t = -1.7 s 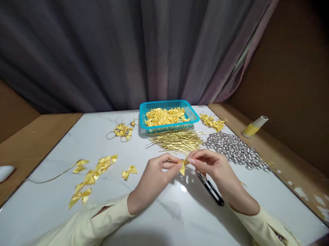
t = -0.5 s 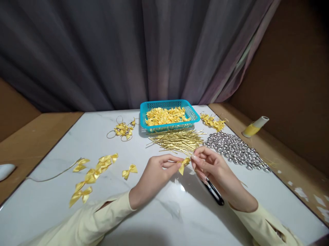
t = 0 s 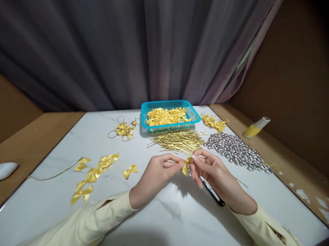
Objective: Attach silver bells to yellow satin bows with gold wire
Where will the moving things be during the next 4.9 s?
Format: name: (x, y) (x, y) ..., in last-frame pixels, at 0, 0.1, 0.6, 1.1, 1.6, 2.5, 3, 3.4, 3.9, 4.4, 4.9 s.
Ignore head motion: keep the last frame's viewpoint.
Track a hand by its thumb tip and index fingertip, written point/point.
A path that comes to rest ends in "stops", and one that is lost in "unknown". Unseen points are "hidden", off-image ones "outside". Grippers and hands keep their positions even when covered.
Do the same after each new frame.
yellow satin bow with silver bell and gold wire: (187, 165) (187, 166) (184, 167) (188, 170) (190, 174) (187, 174) (180, 174) (178, 178) (178, 176) stops
left hand: (185, 164)/(185, 166) (184, 163)/(185, 166) (184, 162)/(186, 167) (187, 169)/(187, 171) (189, 175)/(190, 177) (186, 171)/(187, 173) (179, 171)/(184, 173) (178, 173)/(182, 177) (177, 172)/(183, 177) (181, 168)/(177, 173) (181, 168)/(178, 181)
right hand: (195, 157)/(195, 162) (195, 156)/(195, 161) (192, 165)/(190, 166) (198, 159)/(200, 164) (200, 157)/(202, 161) (203, 158)/(203, 157) (185, 179)/(181, 170) (186, 180)/(178, 181) (183, 178)/(178, 180) stops

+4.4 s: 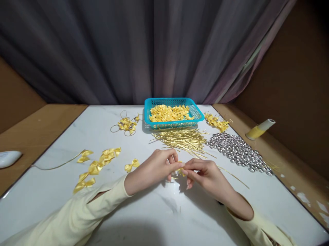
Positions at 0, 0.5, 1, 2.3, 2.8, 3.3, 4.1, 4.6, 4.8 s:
yellow satin bow with silver bell and gold wire: (180, 171) (180, 171) (180, 171) (179, 170) (183, 166) (183, 168) (182, 173) (181, 176) (181, 178)
left hand: (184, 164)/(179, 169) (184, 164)/(180, 177) (183, 164)/(179, 179) (184, 164)/(186, 178) (183, 163)/(182, 163) (184, 163)/(178, 165) (183, 167)/(180, 184) (184, 170)/(180, 182) (182, 172)/(179, 183)
right hand: (183, 172)/(180, 176) (184, 173)/(179, 178) (183, 173)/(181, 176) (184, 173)/(182, 176) (188, 173)/(185, 179) (188, 172)/(185, 179) (187, 177)/(181, 176) (187, 179)/(181, 182) (187, 180)/(181, 183)

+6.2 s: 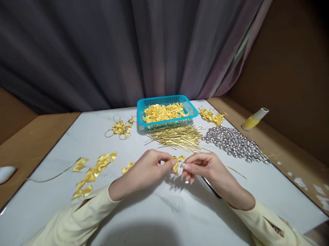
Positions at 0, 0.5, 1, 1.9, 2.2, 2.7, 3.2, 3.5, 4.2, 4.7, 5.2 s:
yellow satin bow with silver bell and gold wire: (178, 163) (176, 157) (177, 156) (181, 155) (182, 158) (182, 158) (178, 154) (177, 153) (177, 155) stops
left hand: (175, 161)/(176, 174) (174, 155)/(177, 167) (173, 156)/(173, 170) (178, 161)/(182, 170) (179, 164)/(185, 169) (180, 166)/(185, 171) (178, 162)/(182, 168) (177, 159)/(180, 167) (175, 160)/(176, 173) (174, 160)/(171, 176) (173, 161)/(172, 177)

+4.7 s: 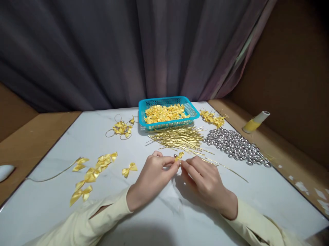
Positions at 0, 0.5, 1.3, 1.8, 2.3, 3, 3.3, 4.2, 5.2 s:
right hand: (185, 170)/(181, 167) (185, 170)/(181, 168) (185, 169)/(180, 167) (185, 170)/(180, 166) (185, 170)/(180, 167) (185, 170)/(180, 166) (184, 170)/(180, 166) (184, 171)/(180, 167) (180, 165)/(180, 160)

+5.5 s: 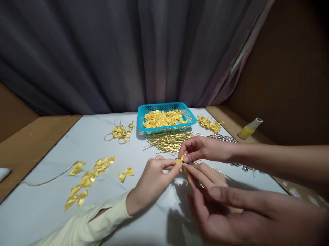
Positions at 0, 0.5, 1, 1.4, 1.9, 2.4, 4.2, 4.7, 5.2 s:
yellow satin bow with silver bell and gold wire: (180, 161) (192, 157) (202, 149) (303, 164) stops
black thread snips: hidden hidden hidden hidden (214, 168) (214, 168) hidden hidden (236, 193)
left hand: (180, 164)/(182, 175) (196, 157)/(194, 171) (209, 144)/(210, 147) (176, 145)/(176, 150) (170, 149)/(169, 149) (170, 148)/(169, 148) (220, 175)/(224, 185) (224, 187)/(231, 199) (221, 184)/(228, 194)

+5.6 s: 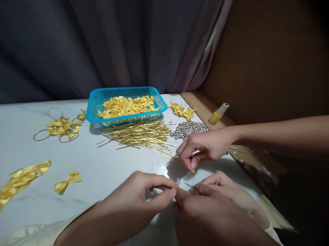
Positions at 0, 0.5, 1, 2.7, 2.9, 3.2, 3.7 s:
black thread snips: (192, 187) (198, 192) (198, 193) (196, 168) stops
left hand: (174, 190)/(185, 196) (180, 197)/(187, 199) (180, 198)/(185, 200) (143, 186)/(153, 174) (144, 186)/(154, 170) (147, 185)/(154, 169) (145, 185)/(153, 171)
right hand: (194, 171)/(198, 175) (202, 184)/(201, 185) (202, 184)/(203, 186) unknown

